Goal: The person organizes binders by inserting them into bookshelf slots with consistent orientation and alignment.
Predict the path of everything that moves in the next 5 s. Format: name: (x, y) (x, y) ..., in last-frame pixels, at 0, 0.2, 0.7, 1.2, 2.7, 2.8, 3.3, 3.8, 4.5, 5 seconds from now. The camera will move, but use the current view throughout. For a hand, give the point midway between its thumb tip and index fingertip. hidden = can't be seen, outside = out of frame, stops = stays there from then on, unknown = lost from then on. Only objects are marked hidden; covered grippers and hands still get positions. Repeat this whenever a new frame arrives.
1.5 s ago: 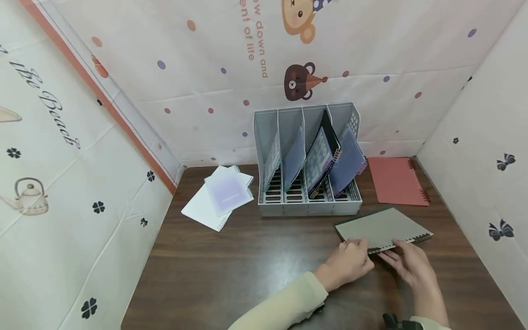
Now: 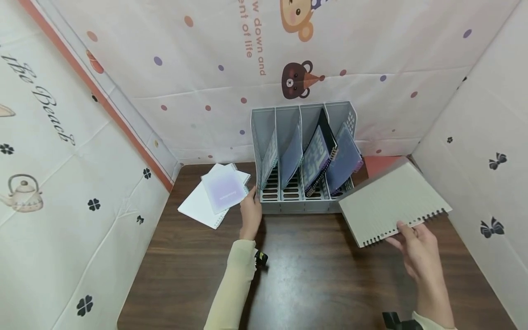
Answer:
gray-green spiral notebook: (394, 203) (396, 199) (362, 190) (339, 187) (304, 159) (302, 157) (295, 156) (293, 173) stops
left hand: (258, 190) (257, 191) (258, 191) (258, 191) (258, 192) (258, 192) (258, 192) (258, 192) (248, 192) (240, 205)
right hand: (403, 214) (401, 212) (372, 209) (353, 212) (304, 179) (301, 177) (296, 171) (296, 175) (288, 202) (281, 213)

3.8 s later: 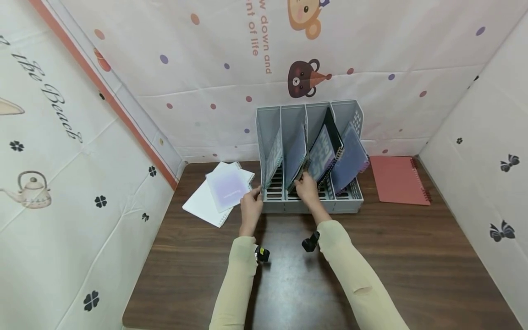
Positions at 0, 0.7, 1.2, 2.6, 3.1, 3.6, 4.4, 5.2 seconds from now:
small lavender spiral notebook: (229, 188) (227, 187) (224, 195) (243, 181) (269, 186) (284, 182) (304, 180) (299, 169)
left hand: (262, 191) (252, 191) (245, 204) (239, 208) (264, 216) (282, 220) (263, 191) (264, 194)
right hand: (301, 175) (292, 201) (285, 213) (264, 216) (265, 204) (286, 203) (308, 199) (300, 189)

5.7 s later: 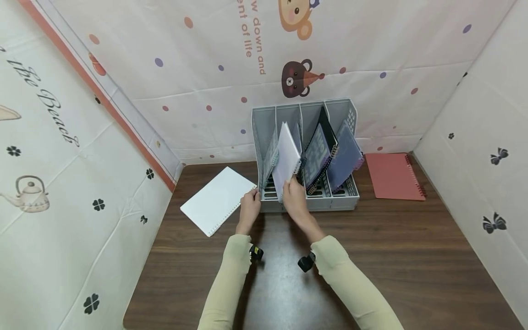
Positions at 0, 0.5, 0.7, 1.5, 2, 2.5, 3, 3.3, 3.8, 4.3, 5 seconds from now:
small lavender spiral notebook: (286, 160) (272, 156) stops
large white spiral notebook: (217, 201) (217, 201) (217, 201) (217, 201) (217, 201) (217, 201) (217, 198) (217, 197) (217, 198) (221, 195) (249, 178)
left hand: (261, 193) (261, 191) (261, 192) (260, 191) (260, 191) (254, 194) (224, 221) (220, 226) (220, 223) (226, 221) (251, 214)
right hand: (287, 178) (274, 172) (272, 173) (271, 180) (272, 175) (273, 176) (257, 206) (254, 214) (253, 215) (250, 214) (250, 196)

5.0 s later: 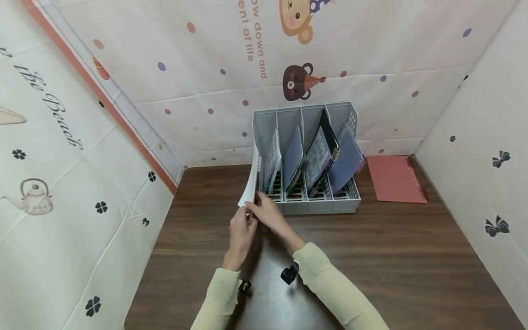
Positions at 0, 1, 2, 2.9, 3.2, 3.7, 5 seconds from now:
large white spiral notebook: (251, 181) (288, 173) (370, 182) (372, 158) (363, 149) (346, 151) (348, 150)
left hand: (253, 216) (260, 196) stops
right hand: (251, 198) (299, 198) (374, 215) (375, 186) (365, 174) (349, 175) (343, 178)

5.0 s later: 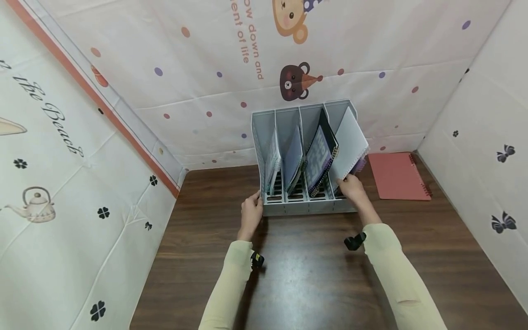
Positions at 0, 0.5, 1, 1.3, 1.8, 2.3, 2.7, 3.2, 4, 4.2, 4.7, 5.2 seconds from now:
red spiral notebook: (399, 176) (399, 176) (393, 174) (391, 177) (390, 184) (391, 203) (392, 207) (394, 207) (401, 204) (404, 199) (372, 190) (324, 194)
left hand: (262, 194) (262, 194) (262, 194) (289, 200) (370, 231) (404, 238) (395, 237) (393, 234) (384, 226) (350, 216) (263, 192) (261, 196)
right hand: (344, 177) (388, 186) (426, 197) (419, 206) (418, 209) (411, 223) (420, 227) (416, 224) (425, 212) (427, 211) (405, 207) (364, 205)

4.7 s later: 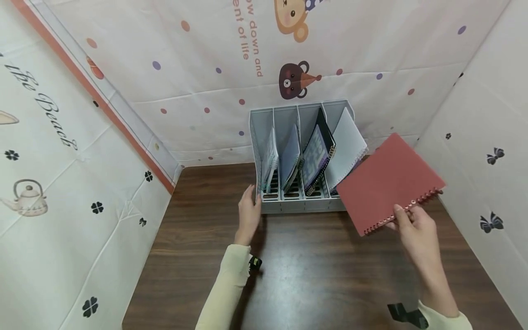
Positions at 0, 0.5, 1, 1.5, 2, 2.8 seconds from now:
red spiral notebook: (389, 183) (347, 183) (325, 170) (304, 158) (296, 152) hidden
right hand: (400, 206) (360, 204) (335, 192) (304, 175) (296, 171) unknown

